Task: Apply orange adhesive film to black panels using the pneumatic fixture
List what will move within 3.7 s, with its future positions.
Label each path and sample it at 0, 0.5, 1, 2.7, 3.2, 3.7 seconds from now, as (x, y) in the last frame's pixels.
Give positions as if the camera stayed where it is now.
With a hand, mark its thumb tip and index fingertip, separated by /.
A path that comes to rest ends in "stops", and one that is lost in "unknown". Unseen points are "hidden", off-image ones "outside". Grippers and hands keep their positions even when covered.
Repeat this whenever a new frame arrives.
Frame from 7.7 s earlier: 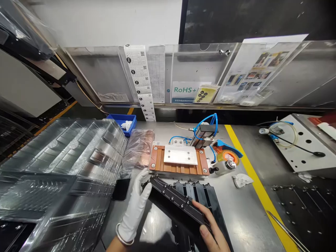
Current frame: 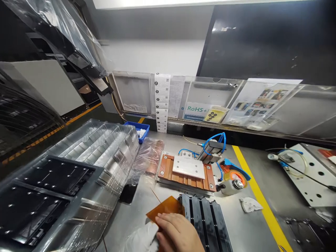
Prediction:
orange adhesive film sheet: (165, 209) (165, 237) (204, 205) (192, 173) (190, 167) (189, 167)
stack of orange films: (164, 214) (162, 245) hidden (148, 209) stops
right hand: (160, 234)/(157, 220) (170, 230)/(166, 227) (223, 196)/(219, 194) (208, 171)/(210, 182) (203, 163)/(207, 172) (203, 165)/(211, 172)

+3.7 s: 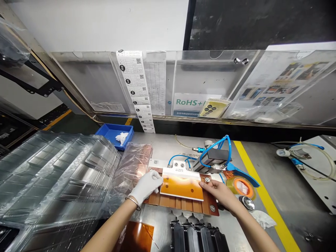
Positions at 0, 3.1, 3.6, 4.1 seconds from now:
black panel: hidden (181, 222) (181, 195) (182, 190)
left hand: (161, 180)/(159, 181) (178, 230)/(176, 217) (173, 211)/(177, 205) (186, 211)/(189, 194)

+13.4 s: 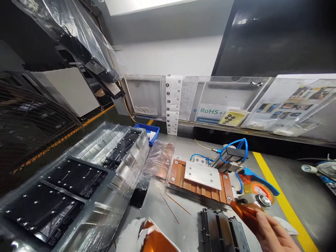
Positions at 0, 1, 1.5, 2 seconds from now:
stack of orange films: (159, 241) (175, 208) hidden hidden
orange adhesive film sheet: hidden (211, 198) (204, 174) (204, 175)
left hand: (143, 228)/(147, 221) (186, 182)/(184, 186) (187, 167)/(185, 169) (186, 167)/(184, 166)

